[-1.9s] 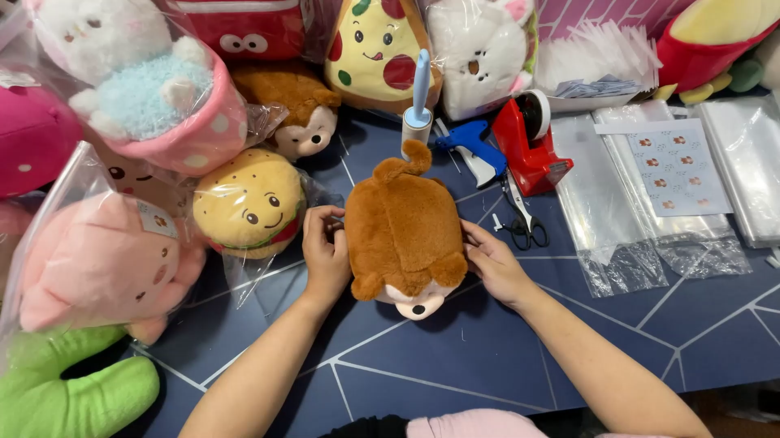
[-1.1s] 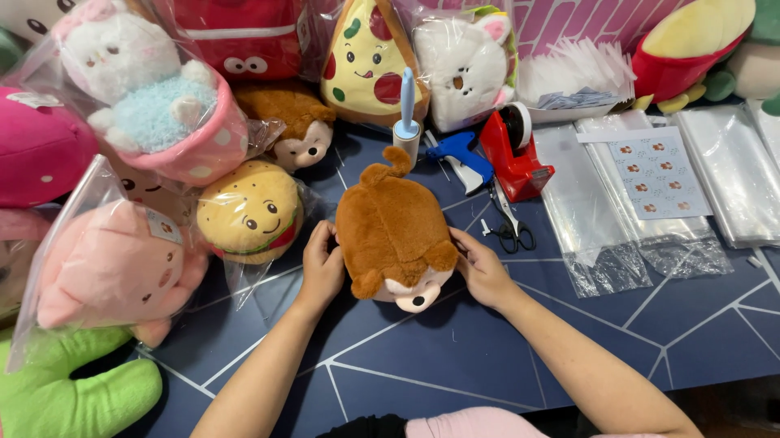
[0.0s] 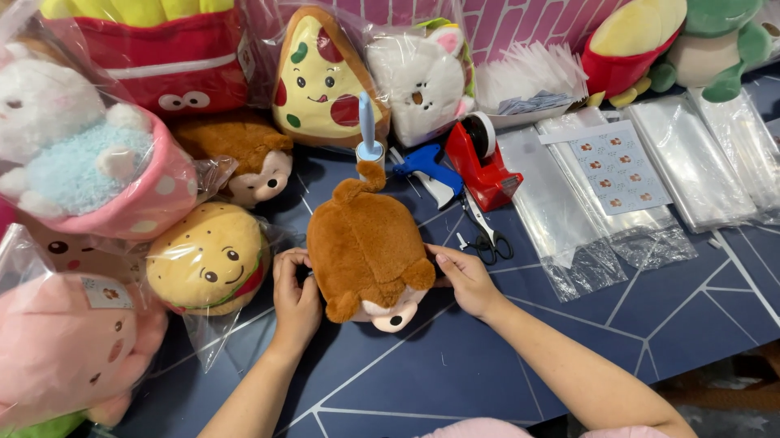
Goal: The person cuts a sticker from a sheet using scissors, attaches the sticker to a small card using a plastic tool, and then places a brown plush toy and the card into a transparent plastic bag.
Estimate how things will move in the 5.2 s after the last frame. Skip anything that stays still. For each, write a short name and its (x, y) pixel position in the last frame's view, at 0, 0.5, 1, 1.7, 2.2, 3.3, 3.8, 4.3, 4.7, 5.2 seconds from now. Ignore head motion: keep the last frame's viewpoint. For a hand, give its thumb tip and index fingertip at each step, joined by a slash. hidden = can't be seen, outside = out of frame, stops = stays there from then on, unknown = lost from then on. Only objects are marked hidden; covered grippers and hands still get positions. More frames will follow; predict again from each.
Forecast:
printed monkey sticker sheet: (614, 167) (614, 167) (614, 167) (614, 168) (617, 168) (482, 294) (311, 179) (301, 186) (303, 191) (303, 192)
left hand: (307, 279)/(309, 271) (306, 282)/(310, 270) (309, 292)/(302, 238) (312, 271)/(306, 239) (313, 273)/(306, 241) (425, 342)/(412, 275) (283, 253)/(279, 244) (268, 261)/(263, 237) stops
right hand: (438, 254)/(422, 244) (544, 262)/(528, 253) (536, 262)/(525, 251) (640, 178)/(673, 169) (629, 198)/(674, 176) (552, 241)/(570, 216) (504, 237)/(505, 227) (481, 250)/(493, 251) (492, 254)/(492, 249) (506, 260)/(503, 246)

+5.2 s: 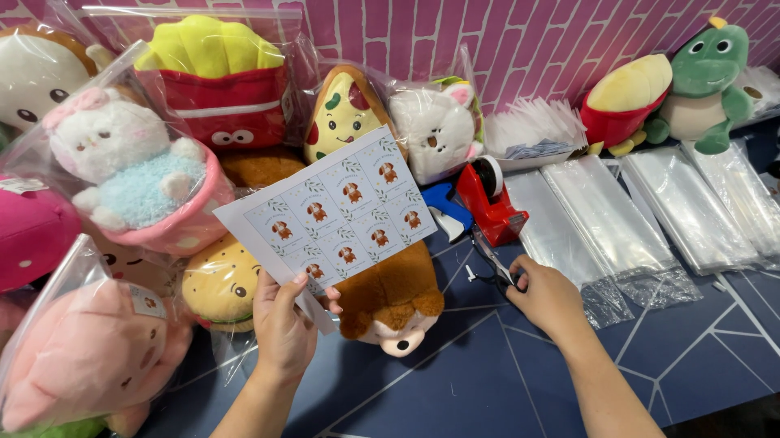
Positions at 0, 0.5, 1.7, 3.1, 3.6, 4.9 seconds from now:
printed monkey sticker sheet: (333, 217) (328, 200) (362, 182) stops
black-handled scissors: (501, 268) (520, 269) (428, 247) (423, 239) stops
left hand: (302, 275)/(298, 256) (306, 261)/(300, 253) (315, 245)/(299, 212) (312, 247)/(291, 213) stops
right hand: (514, 291)/(512, 278) (529, 293)/(526, 276) (426, 303)/(433, 258) (430, 308)/(431, 260) (430, 305)/(430, 262) (422, 292)/(432, 269)

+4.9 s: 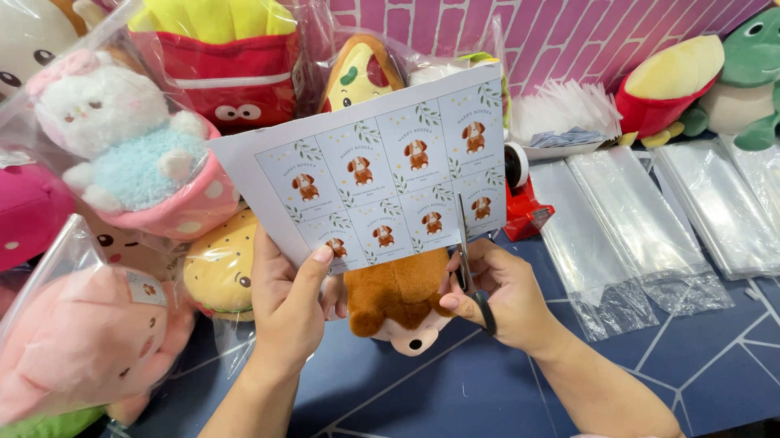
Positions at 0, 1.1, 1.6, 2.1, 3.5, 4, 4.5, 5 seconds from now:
printed monkey sticker sheet: (375, 178) (375, 178) (392, 187) (392, 189) (389, 191) (388, 193) (406, 200) (405, 199)
black-handled scissors: (467, 268) (466, 265) (475, 260) (474, 259) (473, 261) (470, 261) (484, 260) (481, 258)
left hand: (322, 249)/(301, 210) (322, 251)/(304, 213) (339, 252)/(325, 219) (340, 256)/(325, 222) (335, 258)/(323, 219) (336, 258)/(321, 220) (350, 262)/(338, 235) (348, 262)/(331, 237)
right hand: (442, 301)/(452, 275) (441, 298)/(455, 278) (453, 303)/(460, 274) (451, 295)/(463, 273) (446, 294)/(463, 277) (446, 294)/(461, 276) (454, 291)/(463, 254) (453, 291)/(465, 260)

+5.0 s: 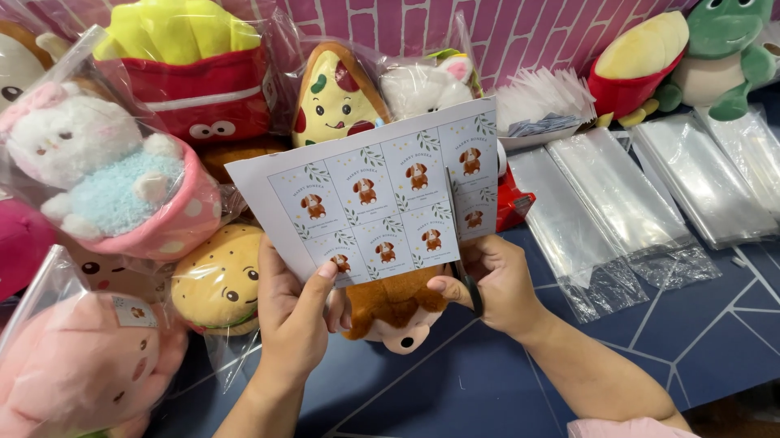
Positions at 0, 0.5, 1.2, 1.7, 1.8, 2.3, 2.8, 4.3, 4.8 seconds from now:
printed monkey sticker sheet: (378, 198) (282, 158) (402, 208) (327, 189) (307, 181) (312, 181) (332, 187) stops
black-handled scissors: (459, 249) (490, 213) (563, 202) (515, 207) (510, 216) (470, 291) (465, 288) stops
left hand: (326, 265)/(308, 242) (249, 246)/(209, 231) (217, 246)/(288, 183) (349, 262)/(334, 230) (339, 256)/(323, 227) (352, 254)/(334, 232) (362, 259)/(348, 240) (365, 264)/(353, 247) (362, 266)/(353, 248)
right hand: (434, 284)/(444, 253) (468, 262)/(463, 216) (510, 223)/(538, 206) (474, 256)/(484, 205) (485, 274)/(482, 217) (459, 350)/(453, 295) (456, 350)/(453, 301) (453, 348)/(449, 301) (454, 343)/(452, 299)

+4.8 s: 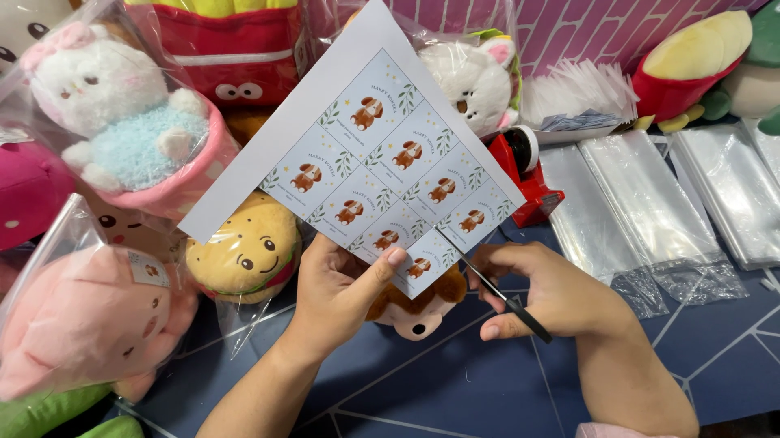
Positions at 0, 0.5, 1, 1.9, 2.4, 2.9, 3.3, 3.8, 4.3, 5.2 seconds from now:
printed monkey sticker sheet: (366, 165) (365, 164) (362, 162) (359, 162) (359, 162) (357, 162) (358, 162) (359, 160) (357, 153) (330, 147)
black-handled scissors: (487, 282) (486, 281) (483, 277) (481, 275) (479, 274) (480, 273) (480, 272) (480, 271) (487, 280) (562, 256)
small monkey picture card: hidden hidden hidden hidden hidden hidden (420, 263) (419, 264) (414, 266) (404, 256)
left hand: (389, 249)/(380, 230) (389, 249)/(380, 230) (389, 250)/(377, 229) (388, 246)/(375, 226) (387, 246)/(376, 226) (387, 246)/(374, 226) (387, 245)/(374, 225) (389, 244)/(374, 221) (392, 240)/(375, 214) (377, 238)/(357, 204)
right hand: (475, 339)/(475, 293) (474, 334)/(475, 293) (472, 323)/(475, 290) (467, 316)/(469, 290) (469, 315)/(470, 290) (469, 313)/(471, 290) (469, 311)/(475, 291) (469, 310)/(474, 290) (473, 328)/(476, 291) (565, 294)/(563, 261)

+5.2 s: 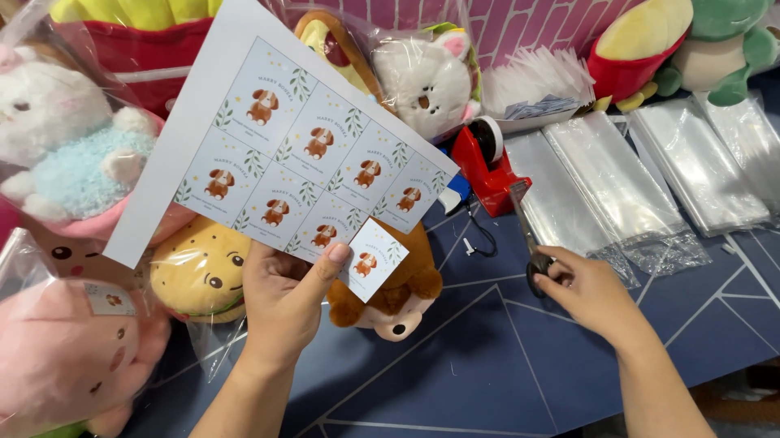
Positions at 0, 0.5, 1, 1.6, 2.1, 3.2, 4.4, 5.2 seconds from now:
printed monkey sticker sheet: (280, 158) (222, 189) hidden hidden hidden (606, 183) (551, 222) (551, 222)
black-handled scissors: (533, 243) (515, 265) (506, 277) (504, 283) (502, 290) stops
small monkey picture card: (368, 260) (382, 265) (383, 263) (365, 239) (372, 242) (341, 244) (304, 264) (335, 229)
blue and white tagging gun: (455, 191) (455, 191) (455, 191) (455, 191) (455, 191) (455, 191) (420, 177) (485, 144)
left hand: (338, 245)/(315, 213) (354, 248)/(335, 227) (353, 242)/(342, 221) (329, 228)/(313, 210) (338, 230)/(318, 208) (333, 250)/(336, 220) (279, 248)/(301, 254) (315, 228)/(329, 215)
right hand: (538, 280)/(534, 248) (522, 287)/(524, 271) (513, 277)/(514, 261) (415, 263)/(405, 268) (429, 207)/(415, 203) (652, 209)/(666, 204) (428, 197)/(438, 170) (499, 166)/(528, 131)

